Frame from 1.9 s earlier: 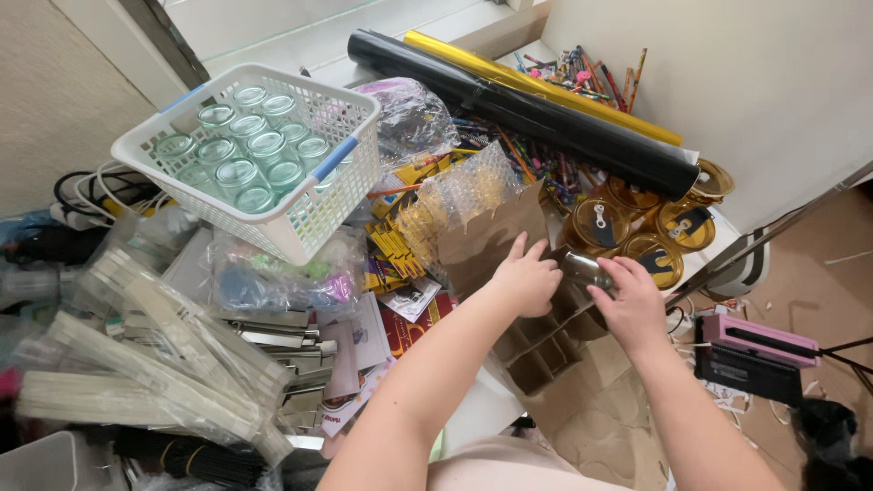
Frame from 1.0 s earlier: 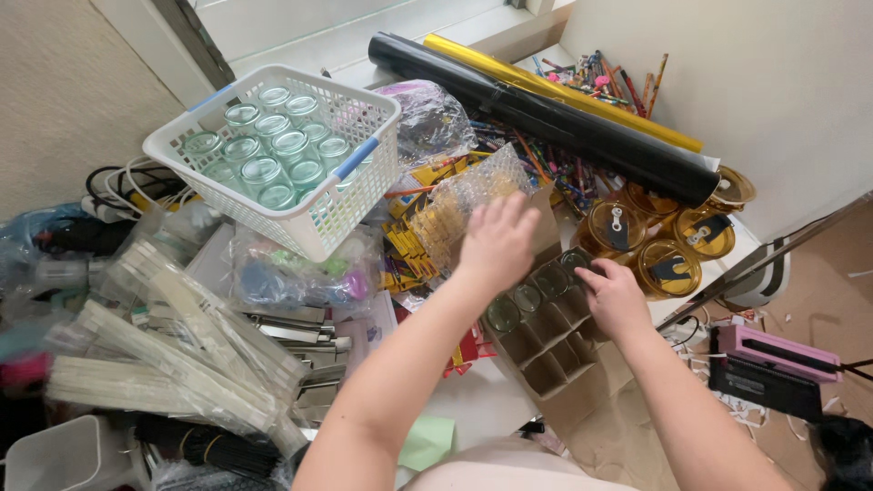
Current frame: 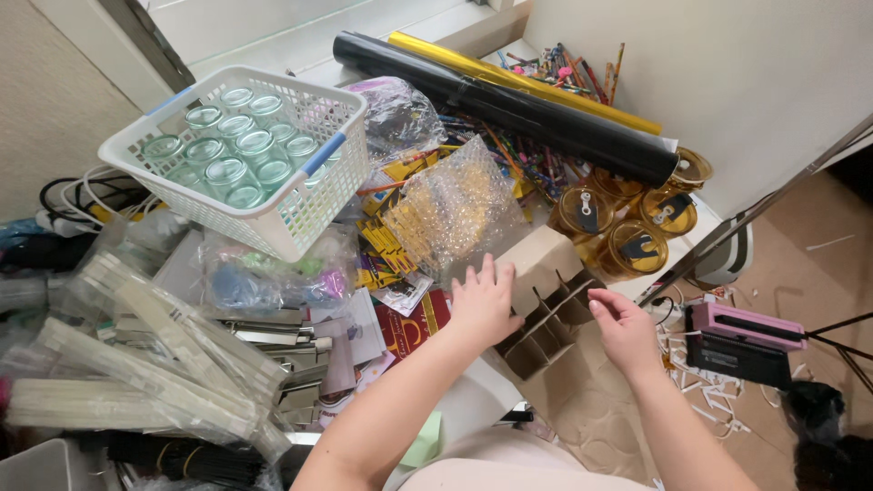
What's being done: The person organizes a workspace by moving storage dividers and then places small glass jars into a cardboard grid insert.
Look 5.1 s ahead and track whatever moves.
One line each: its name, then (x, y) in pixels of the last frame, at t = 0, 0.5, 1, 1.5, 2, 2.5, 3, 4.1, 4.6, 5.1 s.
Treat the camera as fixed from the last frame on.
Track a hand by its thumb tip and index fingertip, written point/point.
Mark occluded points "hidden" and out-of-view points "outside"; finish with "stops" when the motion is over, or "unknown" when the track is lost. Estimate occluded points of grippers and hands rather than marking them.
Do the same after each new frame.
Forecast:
small glass jar: (254, 145) (254, 145) (254, 145) (254, 145) (254, 145) (254, 145) (254, 145) (254, 145) (254, 145) (247, 126)
left hand: (520, 319)/(507, 268) (508, 300)/(518, 271) (506, 311)/(520, 274) (507, 310)/(517, 279) (511, 318)/(519, 283) (515, 307)/(519, 278) (514, 306)/(519, 277) (480, 319)/(482, 313) (407, 168)/(405, 174) (281, 164)/(269, 149)
right hand: (595, 302)/(592, 290) (560, 293)/(557, 274) (554, 269)/(547, 257) (548, 276)/(544, 264) (563, 292)/(554, 269) (548, 290)/(562, 281) (560, 287)/(561, 281) (538, 302)/(536, 279) (539, 305)/(539, 282) (555, 324)/(550, 308)

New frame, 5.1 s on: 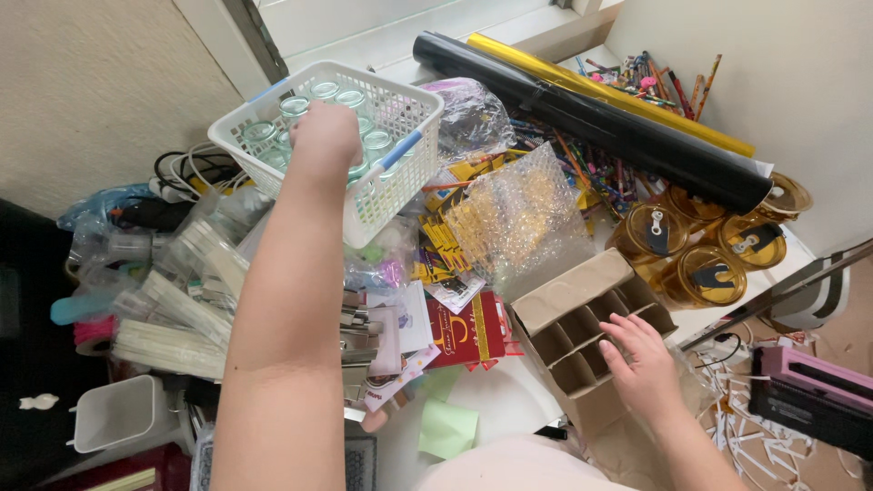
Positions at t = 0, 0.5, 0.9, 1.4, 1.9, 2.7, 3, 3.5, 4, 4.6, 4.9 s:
small glass jar: (332, 119) (329, 100) (526, 254) (579, 338) (561, 342) (587, 334) (563, 340) (548, 338) stops
small glass jar: (310, 159) (310, 159) (310, 159) (310, 159) (310, 159) (310, 159) (310, 159) (310, 159) (310, 159) (430, 233) (495, 272)
left hand: (356, 157)/(346, 142) (358, 115)/(329, 90) (527, 279)/(506, 243) (532, 347)/(541, 313) (512, 327)/(516, 328) (520, 333)/(535, 311) (518, 338)/(533, 310) (513, 330)/(525, 307) (523, 314)/(527, 305) (334, 171)/(327, 160) (351, 117)/(344, 106)
right hand: (605, 344)/(601, 327) (609, 341)/(605, 326) (624, 344)/(617, 328) (589, 358)/(590, 353) (564, 362)/(570, 355) (585, 347)/(602, 317) (558, 351)/(562, 319) (548, 356)/(546, 319) (554, 349)/(554, 341) (584, 356)/(579, 347) (618, 343)/(613, 334)

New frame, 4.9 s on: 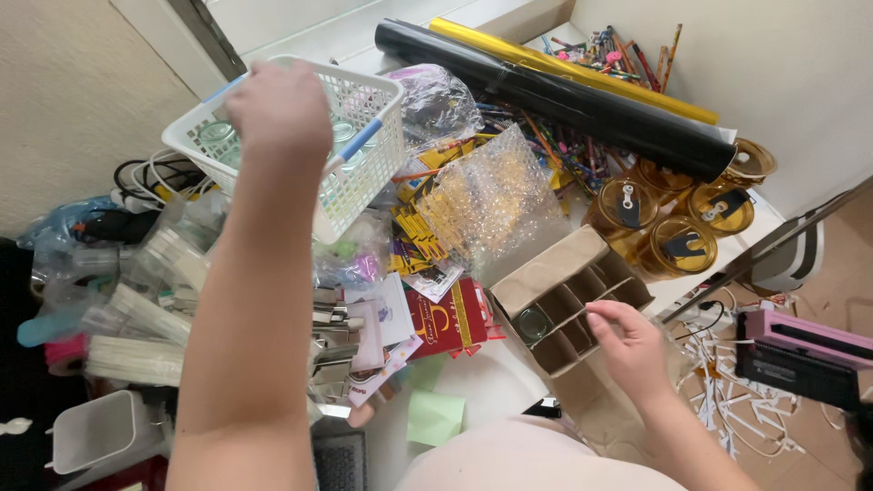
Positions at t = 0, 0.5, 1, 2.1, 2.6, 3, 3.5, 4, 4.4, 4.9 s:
white plastic basket with blue handles: (289, 147) (289, 147) (289, 147) (289, 147) (289, 147) (287, 141) (310, 153) (314, 166) stops
small glass jar: (463, 255) (584, 317) (569, 306) (558, 305) stops
small glass jar: (281, 113) (281, 113) (281, 113) (281, 113) (281, 113) (281, 113) (281, 113) (326, 123) (368, 133) (429, 146)
left hand: (304, 109)/(298, 98) (580, 335)/(581, 295) (556, 335)/(541, 281) (546, 288)/(530, 237) (323, 126)/(322, 117) (384, 129)/(377, 140) (384, 178)/(394, 181) (381, 102)/(350, 112) (339, 149)/(315, 125) (449, 156)/(418, 123)
right hand: (593, 318)/(588, 309) (615, 314)/(601, 293) (559, 322)/(582, 283) (569, 371)/(564, 330) (567, 368)/(564, 337) (584, 374)/(583, 346) (588, 352)/(585, 329) (587, 340)/(587, 320) (637, 338)/(636, 324) (611, 317)/(609, 298)

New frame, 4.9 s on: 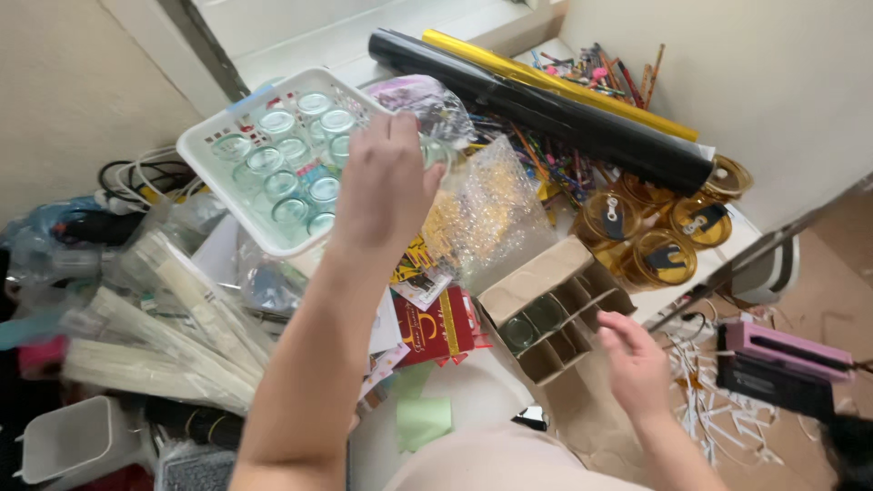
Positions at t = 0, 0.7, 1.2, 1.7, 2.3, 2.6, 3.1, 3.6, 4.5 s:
small glass jar: (426, 155) (504, 233) (598, 286) (586, 299) (589, 292) (585, 291) (574, 297) hidden hidden
small glass jar: hidden (473, 214) (488, 266) (508, 299) (508, 303) (511, 307) (510, 301) (627, 276) (597, 286)
left hand: (444, 165)/(415, 133) (493, 217)/(478, 192) (506, 273)/(494, 245) (507, 308)/(505, 275) (507, 316)/(507, 283) (510, 321)/(510, 287) (524, 320)/(524, 287) (584, 317)/(590, 271) (581, 363)/(576, 305)
right hand: (599, 328)/(597, 310) (500, 261)/(525, 218) (579, 305)/(604, 275) (568, 317)/(590, 282) (592, 284)/(595, 284) (568, 300)/(590, 278) (578, 297)/(591, 279) (627, 289)/(653, 261) (597, 307)/(597, 290)

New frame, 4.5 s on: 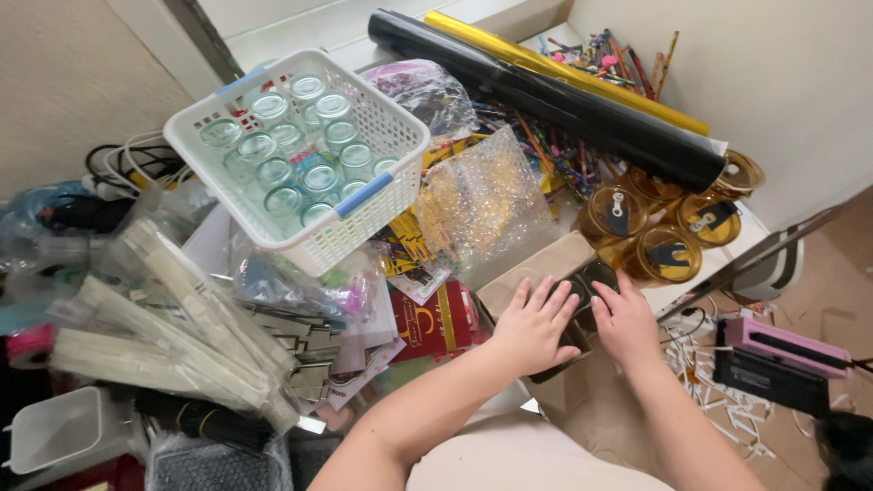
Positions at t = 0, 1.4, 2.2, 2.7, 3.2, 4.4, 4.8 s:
small glass jar: (333, 108) (335, 70) (636, 307) (668, 303) (638, 293) (618, 301) (616, 299)
left hand: (579, 355)/(575, 297) (359, 74)/(320, 66) (630, 332)/(641, 273) (613, 367)/(613, 316) (600, 366)/(610, 318) (603, 336)/(602, 300) (364, 129)/(375, 131)
right hand: (596, 298)/(597, 280) (603, 310)/(605, 291) (643, 332)/(658, 277) (665, 306)/(701, 273) (612, 299)/(644, 277) (613, 319)/(617, 304) (614, 321)/(616, 301)

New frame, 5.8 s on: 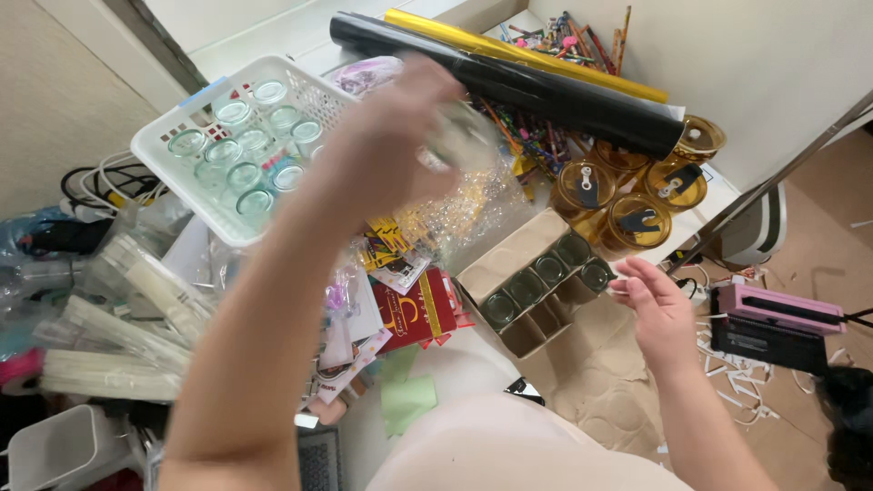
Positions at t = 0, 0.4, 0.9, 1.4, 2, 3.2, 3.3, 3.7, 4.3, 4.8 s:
small glass jar: (453, 139) (604, 295) (572, 297) stops
small glass jar: (222, 153) (222, 153) (222, 153) (222, 153) (222, 153) (233, 109) (253, 84) (559, 306) (548, 315) hidden
left hand: (458, 179)/(461, 105) (571, 326)/(590, 269) (537, 360)/(558, 334) (525, 366)/(561, 335) (506, 269)/(511, 263) (251, 129)/(214, 109) (285, 107)/(244, 74) (554, 328)/(546, 285) (541, 336)/(550, 300) (552, 344)/(557, 305)
right hand: (631, 281)/(625, 260) (629, 291)/(623, 264) (565, 311)/(586, 305) (563, 315)/(570, 311) (558, 309)/(562, 295) (567, 310)/(567, 300) (575, 306)/(575, 295) (604, 319)/(597, 288) (589, 312)/(589, 295) (572, 335)/(574, 327)

